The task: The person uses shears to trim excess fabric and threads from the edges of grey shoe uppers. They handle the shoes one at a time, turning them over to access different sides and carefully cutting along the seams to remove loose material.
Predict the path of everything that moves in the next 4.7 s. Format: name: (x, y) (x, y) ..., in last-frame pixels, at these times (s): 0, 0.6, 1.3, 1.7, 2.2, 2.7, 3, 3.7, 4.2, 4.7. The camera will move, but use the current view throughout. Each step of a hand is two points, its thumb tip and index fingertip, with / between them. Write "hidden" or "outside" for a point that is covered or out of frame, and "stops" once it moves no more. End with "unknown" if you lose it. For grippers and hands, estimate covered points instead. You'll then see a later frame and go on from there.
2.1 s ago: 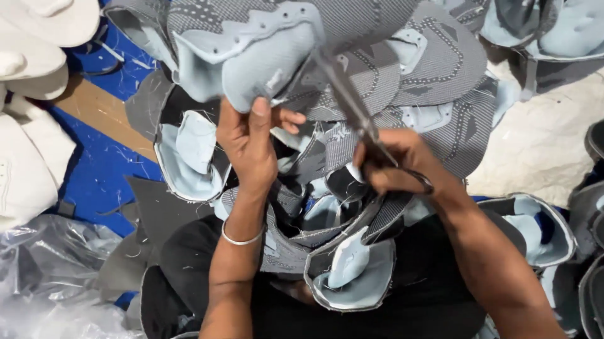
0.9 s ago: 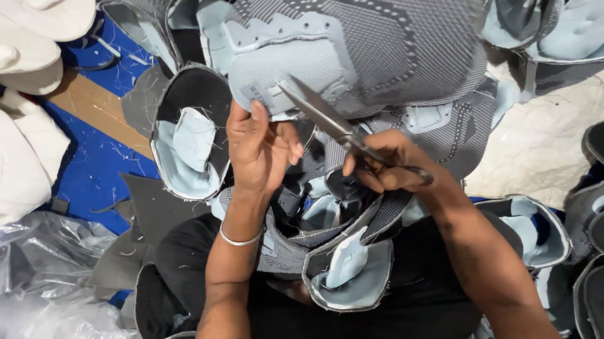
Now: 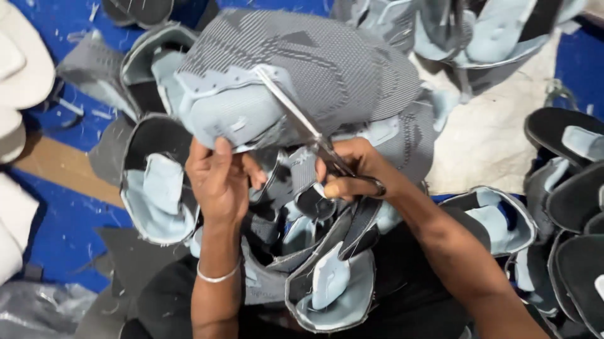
large metal shears: (321, 146) (315, 138) (317, 130) (343, 116) (429, 82) (357, 117) (358, 115) (348, 118) (416, 60) (399, 74)
grey knit shoe upper with pale blue lining: (283, 80) (263, 74) (278, 94) (274, 83) (279, 88) (283, 106) (270, 97) (237, 78) (328, 118) (312, 118)
left hand: (223, 140)/(231, 125) (217, 140)/(227, 116) (236, 136)/(251, 119) (227, 135)/(240, 115) (257, 154)/(258, 133) (284, 147)/(233, 103) (295, 162)/(249, 112) (224, 138)/(211, 109) (264, 155)/(286, 123) (252, 136)/(257, 124)
right hand: (327, 191)/(324, 180) (313, 159)/(332, 129) (320, 148)/(331, 136) (323, 138)/(346, 121) (374, 110)/(400, 95) (332, 179)/(325, 134) (328, 168)/(319, 131) (331, 139)/(344, 124) (412, 94)/(388, 77) (395, 97)/(369, 87)

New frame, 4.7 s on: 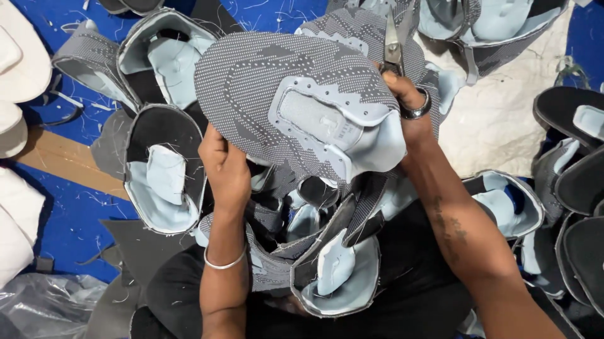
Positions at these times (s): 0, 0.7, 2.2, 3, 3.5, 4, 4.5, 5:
large metal shears: (393, 51) (407, 37) (332, 109) (328, 109) (358, 57) (338, 65) (321, 71) (316, 74)
grey knit shoe upper with pale blue lining: (302, 104) (293, 75) (190, 109) (203, 106) (188, 100) (418, 14) (506, 12) (506, 12)
left hand: (241, 126)/(245, 113) (256, 127)/(252, 102) (218, 149)/(202, 123) (222, 144)/(204, 121) (193, 129)/(155, 103) (438, 110)/(449, 66) (238, 93)/(208, 56) (248, 124)/(212, 83)
right hand: (389, 76)/(361, 68) (371, 69)/(370, 42) (356, 105)/(342, 85) (349, 109)/(344, 94) (338, 96)/(353, 82) (322, 111)/(332, 84) (318, 102)/(335, 80) (316, 103)/(329, 77)

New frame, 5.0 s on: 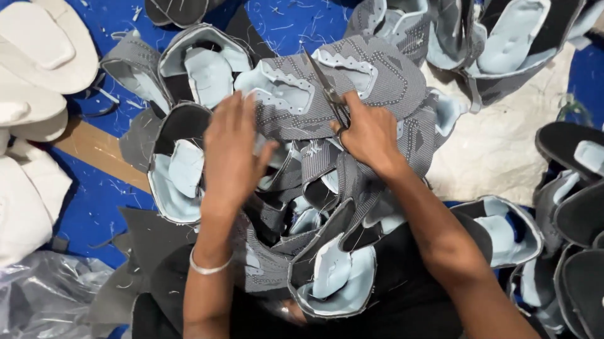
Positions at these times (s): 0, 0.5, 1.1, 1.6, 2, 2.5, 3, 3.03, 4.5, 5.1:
large metal shears: (333, 97) (412, 56) (405, 68) (408, 88) (373, 93) (391, 72) (374, 88) (372, 88) (339, 115) (342, 112)
grey knit shoe upper with pale blue lining: (294, 99) (203, 117) (308, 117) (281, 79) (282, 102) (309, 105) (310, 99) (309, 98) (313, 163) (314, 159)
left hand: (268, 133)/(242, 94) (124, 147)/(125, 119) (282, 132)/(279, 126) (279, 126)/(281, 118) (299, 149)/(292, 129) (311, 139)/(313, 139) (278, 126)/(257, 106) (278, 125)/(258, 105) (300, 155)/(293, 131) (310, 154)/(300, 143)
right hand: (331, 122)/(344, 101) (380, 85)/(393, 62) (379, 90)/(383, 76) (373, 122)/(389, 85) (350, 125)/(364, 95) (366, 102)/(402, 75) (354, 134)/(386, 104) (352, 133)/(383, 104) (338, 135)/(346, 110) (339, 133)/(353, 110)

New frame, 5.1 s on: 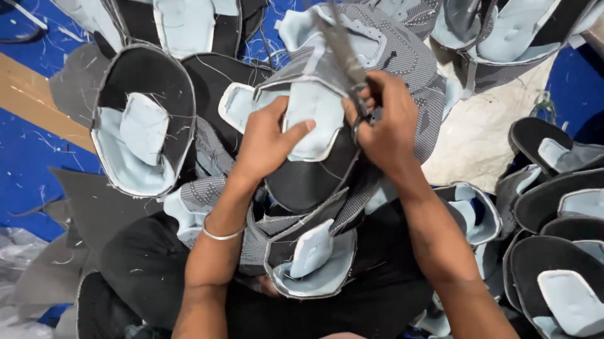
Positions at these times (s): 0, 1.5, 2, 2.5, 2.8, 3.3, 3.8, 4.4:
large metal shears: (355, 75) (325, 100) (336, 96) (321, 98) (331, 104) (325, 98) (317, 100) (321, 102)
grey knit shoe upper with pale blue lining: (310, 127) (268, 114) (266, 122) (274, 128) (276, 123) (271, 123) (270, 124) (275, 122)
left hand: (308, 122)/(296, 107) (216, 97)/(227, 104) (212, 96)/(223, 104) (223, 100)/(235, 99) (223, 90)/(214, 67) (211, 88)/(209, 67) (214, 91)/(208, 70) (216, 93)/(199, 70)
right hand: (346, 101)/(369, 74) (338, 106)/(342, 88) (361, 90)/(358, 70) (352, 108)/(347, 87) (348, 104)/(350, 89) (343, 98)/(341, 78) (335, 104)/(337, 91) (336, 112)/(342, 87)

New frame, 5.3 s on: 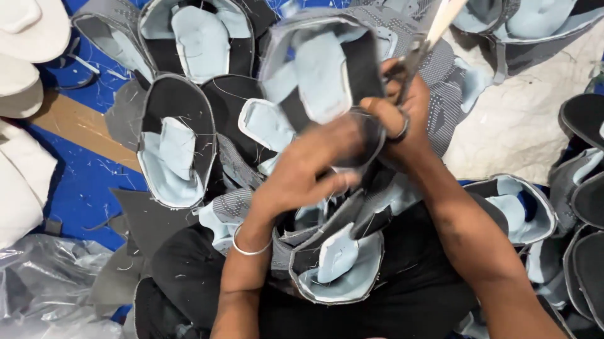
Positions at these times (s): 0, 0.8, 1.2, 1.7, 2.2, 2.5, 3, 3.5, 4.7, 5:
large metal shears: (415, 52) (342, 99) (351, 87) (442, 78) (340, 112) (342, 108) (342, 108) (341, 117) (412, 72) (430, 60)
grey knit shoe upper with pale blue lining: (323, 83) (204, 64) (281, 75) (245, 63) (223, 68) (227, 70) (233, 72) (232, 74) (362, 89) (384, 86)
left hand: (352, 179)/(354, 140) (218, 119)/(214, 99) (265, 129)/(269, 119) (238, 118)/(233, 95) (221, 121)/(212, 97) (223, 122)/(216, 100) (226, 122)/(219, 100) (229, 124)/(222, 102) (315, 134)/(329, 113) (343, 180)/(344, 130)
right hand: (368, 104)/(380, 79) (350, 114)/(361, 89) (352, 106)/(367, 81) (383, 98)/(405, 75) (361, 113)/(365, 104) (359, 107)/(366, 97) (363, 104)/(365, 94) (352, 130)/(359, 109) (450, 74)/(392, 53) (433, 70)/(396, 57)

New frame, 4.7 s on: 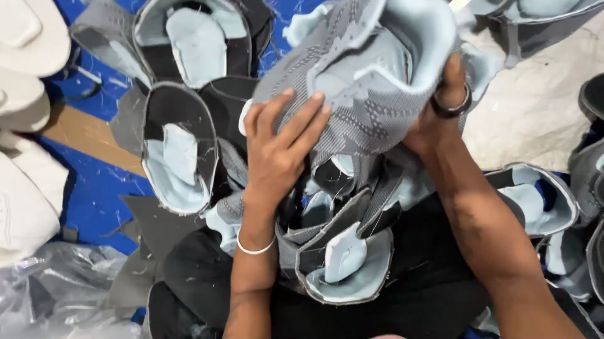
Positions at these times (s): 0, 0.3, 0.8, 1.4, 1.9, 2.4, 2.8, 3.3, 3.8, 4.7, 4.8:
large metal shears: (412, 58) (432, 44) (389, 72) (344, 102) (354, 96) (332, 106) (331, 102) (331, 101) (347, 92) (422, 58) (391, 75)
grey knit shoe upper with pale blue lining: (359, 80) (384, 75) (349, 99) (215, 59) (231, 64) (236, 61) (237, 62) (242, 71) (237, 70) (313, 105) (304, 107)
left hand: (312, 130)/(325, 107) (343, 176)/(342, 125) (273, 138)/(270, 110) (244, 125)/(210, 102) (243, 126)/(204, 97) (252, 116)/(218, 87) (250, 118)/(217, 88) (243, 118)/(215, 86) (239, 126)/(214, 99) (290, 157)/(291, 160) (307, 138)/(285, 104)
right hand: (452, 60)/(390, 40) (435, 54)/(396, 43) (412, 67)/(398, 44) (359, 111)/(361, 88) (370, 101)/(377, 95) (347, 115)/(354, 92) (348, 107)/(357, 90) (352, 100)/(355, 86) (343, 99)/(355, 91) (355, 128)/(366, 59) (345, 141)/(342, 72)

